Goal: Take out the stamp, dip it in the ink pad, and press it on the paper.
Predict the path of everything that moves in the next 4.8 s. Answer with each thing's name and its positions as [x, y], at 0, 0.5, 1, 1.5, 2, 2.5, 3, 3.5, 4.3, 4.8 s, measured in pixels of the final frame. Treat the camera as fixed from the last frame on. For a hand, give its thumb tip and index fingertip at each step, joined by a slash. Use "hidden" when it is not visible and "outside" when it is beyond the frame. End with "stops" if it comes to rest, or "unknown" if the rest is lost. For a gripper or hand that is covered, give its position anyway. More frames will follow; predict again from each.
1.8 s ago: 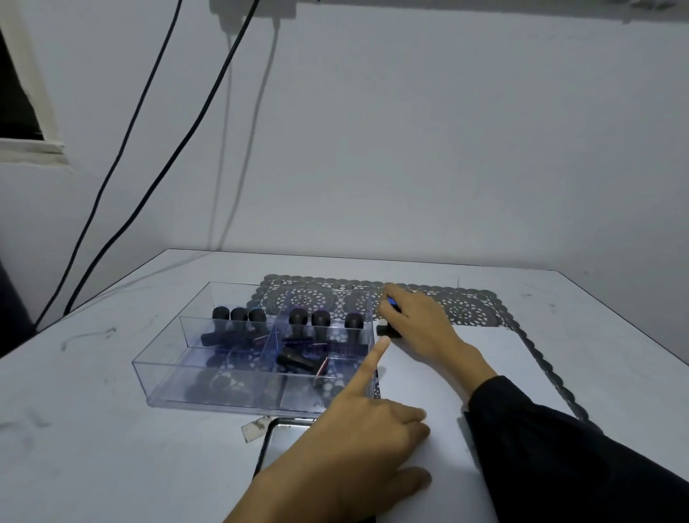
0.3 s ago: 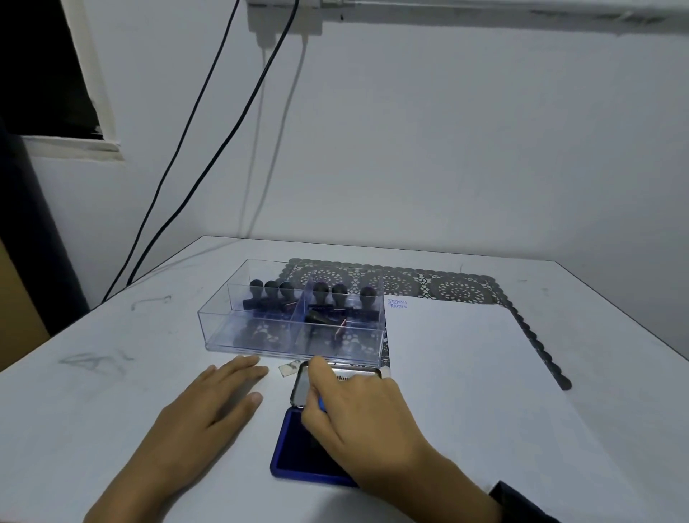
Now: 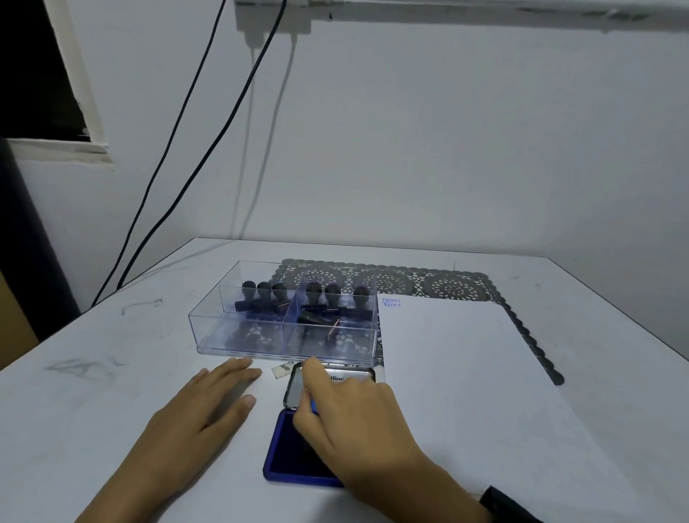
black rubber stamp with blue top: [315, 415] [428, 250] [392, 288] [389, 296] [406, 270] [421, 249] [341, 383] [306, 419] [409, 288] [396, 292]
clear plastic organizer tray: [290, 315] [290, 315] [290, 315] [290, 315] [282, 309] [252, 309] [246, 311] stops
left hand: [252, 399]/[264, 372] [389, 355]/[405, 331] [425, 386]/[391, 373] [424, 394]/[402, 368] [362, 339]/[372, 318] [304, 329]/[307, 328] [257, 401]/[268, 352] [244, 414]/[260, 360] [342, 371]/[357, 331] [409, 361]/[396, 318]
right hand: [303, 391]/[313, 388] [417, 206]/[432, 229] [386, 263]/[394, 271] [386, 272]/[392, 278] [405, 245]/[409, 257] [417, 219]/[423, 235] [312, 341]/[339, 360] [294, 388]/[307, 402] [395, 246]/[409, 275] [387, 263]/[398, 281]

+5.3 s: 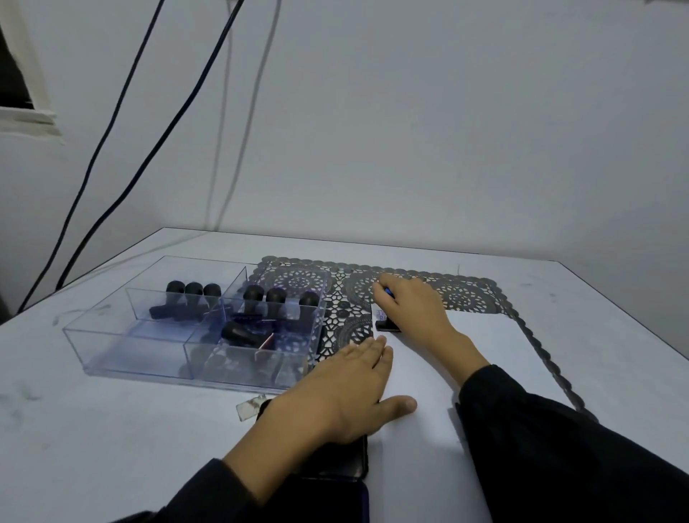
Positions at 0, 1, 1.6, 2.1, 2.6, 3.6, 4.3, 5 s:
black rubber stamp with blue top: [389, 313] [378, 380] [292, 480] [278, 483] [278, 493] [391, 314] [390, 320] [319, 432]
left hand: [412, 396]/[393, 337] [209, 483]/[221, 410] [197, 479]/[219, 402] [192, 483]/[210, 405] [205, 486]/[215, 409] [413, 435]/[378, 382] [406, 427]/[384, 378] [217, 489]/[238, 408]
right hand: [378, 282]/[389, 300] [353, 314]/[382, 362] [265, 412]/[304, 455] [268, 426]/[283, 473] [264, 438]/[279, 467] [380, 285]/[394, 304] [381, 291]/[393, 311] [291, 369]/[320, 415]

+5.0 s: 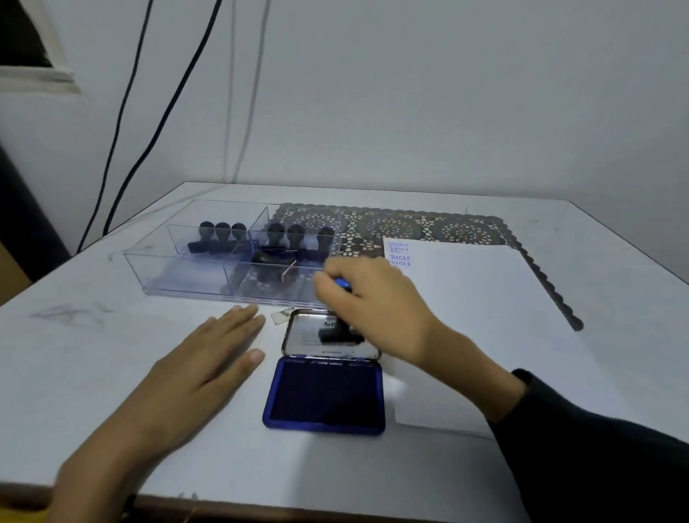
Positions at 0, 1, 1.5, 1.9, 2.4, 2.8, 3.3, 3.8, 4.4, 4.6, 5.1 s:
black rubber stamp with blue top: [341, 318] [310, 358] [411, 234] [400, 246] [399, 255] [397, 257] [411, 233] [403, 193] [314, 364] [315, 365] [317, 357]
left hand: [264, 358]/[273, 312] [263, 355]/[270, 306] [369, 322]/[383, 292] [420, 329]/[390, 301] [414, 326]/[404, 286] [412, 326]/[395, 295] [412, 328]/[399, 292] [309, 328]/[321, 281] [257, 363]/[270, 317] [259, 360]/[270, 315] [270, 343]/[278, 306]
right hand: [316, 272]/[341, 304] [302, 323]/[319, 344] [405, 202]/[416, 226] [391, 221]/[402, 238] [390, 229]/[400, 246] [389, 232]/[401, 245] [403, 207]/[413, 228] [388, 156]/[401, 185] [291, 333]/[312, 342] stops

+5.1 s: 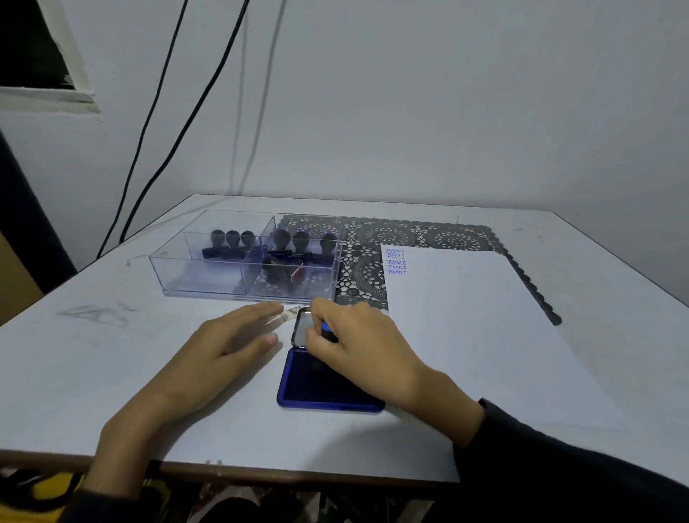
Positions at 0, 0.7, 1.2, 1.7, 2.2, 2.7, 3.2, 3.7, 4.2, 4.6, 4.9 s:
black rubber stamp with blue top: [325, 344] [401, 252] [398, 261] [393, 265] [407, 251] [427, 234] [366, 270] [475, 252] [537, 251] [527, 255] [467, 256]
left hand: [282, 334]/[289, 302] [399, 317]/[388, 295] [401, 320]/[393, 293] [401, 321]/[390, 297] [402, 321]/[393, 292] [409, 313]/[381, 305] [303, 312]/[312, 287] [354, 303]/[364, 276] [411, 269]/[395, 253] [399, 265]/[390, 257] [357, 279]/[367, 262]
right hand: [304, 325]/[323, 333] [389, 227]/[404, 244] [388, 241]/[403, 249] [389, 241]/[397, 255] [404, 226]/[410, 244] [423, 212]/[432, 224] [342, 237]/[364, 265] [479, 218]/[476, 243] [552, 221]/[536, 246] [541, 226]/[528, 250] [468, 219]/[474, 246]

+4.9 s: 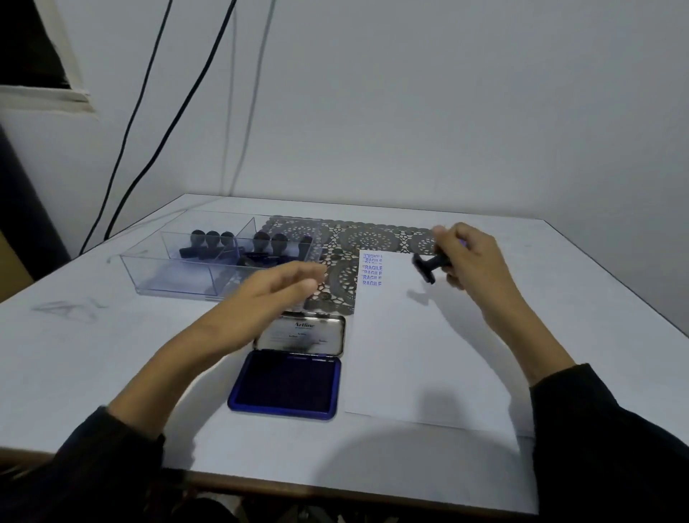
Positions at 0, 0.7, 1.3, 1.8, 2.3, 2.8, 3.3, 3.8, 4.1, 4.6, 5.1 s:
black rubber stamp with blue top: [434, 264] [284, 350] [280, 356] [378, 256] [371, 272] [368, 275] [371, 270] [384, 247] [364, 251] [293, 350] [276, 353]
left hand: [316, 284]/[331, 267] [230, 342]/[245, 313] [232, 341]/[243, 314] [329, 310]/[345, 295] [364, 324]/[353, 321] [366, 324]/[356, 319] [366, 325]/[357, 319] [361, 323]/[363, 305] [256, 319]/[276, 297] [232, 346]/[248, 317] [234, 345]/[249, 313]
right hand: [436, 227]/[441, 253] [266, 313]/[284, 335] [267, 324]/[284, 340] [370, 230]/[385, 248] [359, 252]/[375, 259] [360, 254]/[368, 263] [361, 248]/[373, 260] [378, 224]/[390, 238] [345, 216]/[362, 238] [274, 320]/[295, 335] [261, 325]/[278, 337]

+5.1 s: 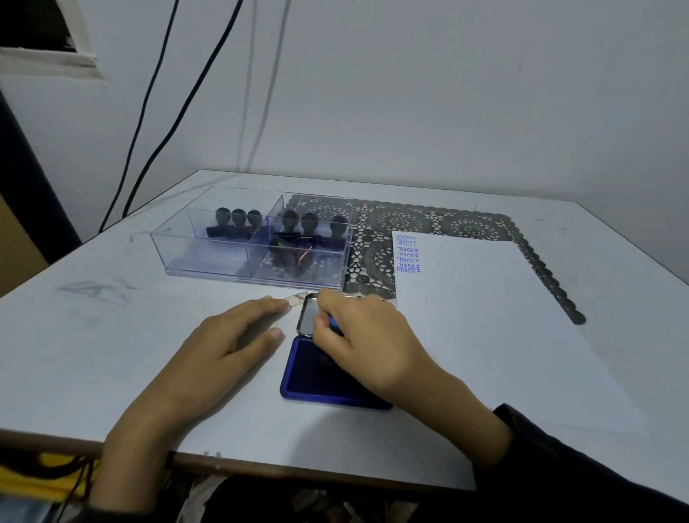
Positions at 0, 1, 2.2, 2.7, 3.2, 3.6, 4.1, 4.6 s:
black rubber stamp with blue top: [331, 340] [414, 250] [404, 264] [443, 223] [445, 229] [362, 201] [325, 238] hidden
left hand: [281, 330]/[292, 296] [420, 323]/[417, 293] [426, 314]/[412, 303] [422, 316]/[410, 302] [379, 302]/[392, 282] [204, 311]/[215, 290] [203, 318]/[218, 293] [203, 318]/[217, 292]
right hand: [313, 310]/[333, 323] [403, 232]/[418, 238] [404, 242]/[411, 250] [441, 196]/[449, 210] [443, 205]/[455, 220] [354, 186]/[368, 191] [315, 244]/[325, 239] [286, 234]/[284, 226]

